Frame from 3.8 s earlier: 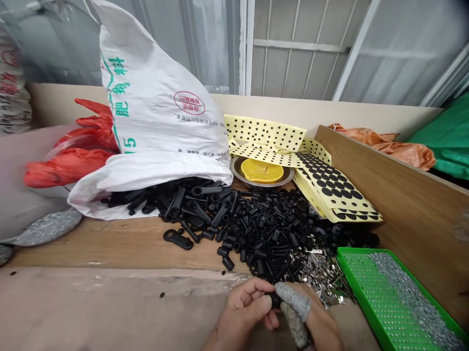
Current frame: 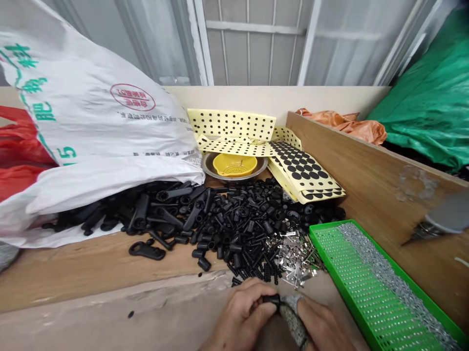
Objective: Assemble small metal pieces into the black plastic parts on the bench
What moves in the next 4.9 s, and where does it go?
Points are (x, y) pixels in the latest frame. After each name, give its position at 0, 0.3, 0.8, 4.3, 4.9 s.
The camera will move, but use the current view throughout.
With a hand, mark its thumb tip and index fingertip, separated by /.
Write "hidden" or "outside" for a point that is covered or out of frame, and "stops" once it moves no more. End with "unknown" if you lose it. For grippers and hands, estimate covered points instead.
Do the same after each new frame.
left hand: (273, 302)/(281, 301) (268, 296)/(280, 295) (263, 274)/(274, 272) (256, 322)/(264, 322) (259, 332)/(264, 327)
right hand: (316, 330)/(288, 311) (309, 290)/(290, 282) (301, 292)/(280, 274) unknown

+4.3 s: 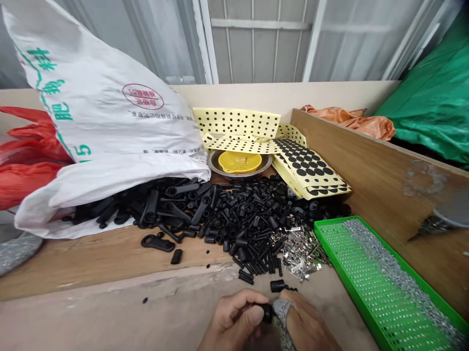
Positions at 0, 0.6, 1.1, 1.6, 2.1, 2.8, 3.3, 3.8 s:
black plastic cylindrical socket: (265, 312) (265, 313) (262, 306) (258, 294) (264, 279) (271, 275) (276, 273) (276, 273)
left hand: (263, 308)/(269, 310) (265, 318)/(270, 314) (265, 309)/(266, 311) (253, 297)/(265, 296) (255, 284)/(268, 286) (264, 272)/(271, 279) (276, 266)/(279, 270) (268, 249)/(268, 254)

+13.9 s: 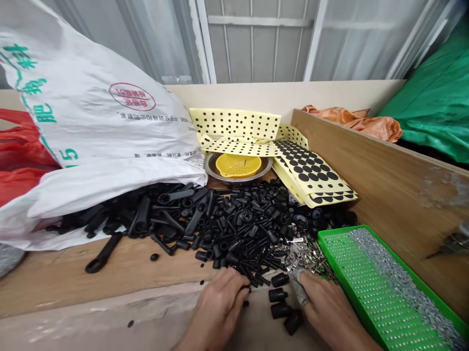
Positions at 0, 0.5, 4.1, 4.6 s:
left hand: (243, 286)/(251, 292) (246, 305)/(256, 312) (263, 315)/(268, 309) (256, 310)/(259, 292)
right hand: (313, 300)/(297, 294) (279, 302)/(272, 322) (302, 313)/(275, 296) (300, 264)/(286, 258)

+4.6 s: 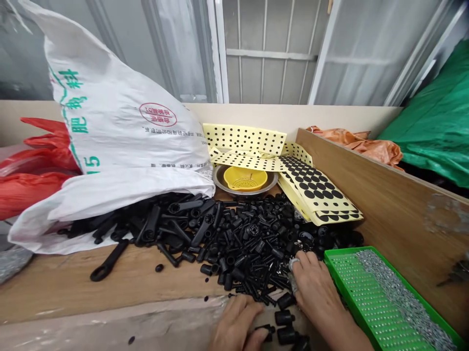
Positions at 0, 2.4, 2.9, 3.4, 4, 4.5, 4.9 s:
black plastic cylindrical socket: hidden (279, 329) (280, 338) (284, 338) (267, 318) stops
left hand: (264, 332)/(266, 312) (282, 331)/(279, 326) (285, 338)/(281, 339) outside/(294, 332) (263, 294)/(266, 297) (260, 282)/(268, 280) (265, 275)/(264, 272)
right hand: (308, 284)/(293, 277) (304, 333)/(287, 337) (306, 344)/(287, 345) outside/(296, 342) (298, 345)/(285, 328) (309, 334)/(285, 323) unknown

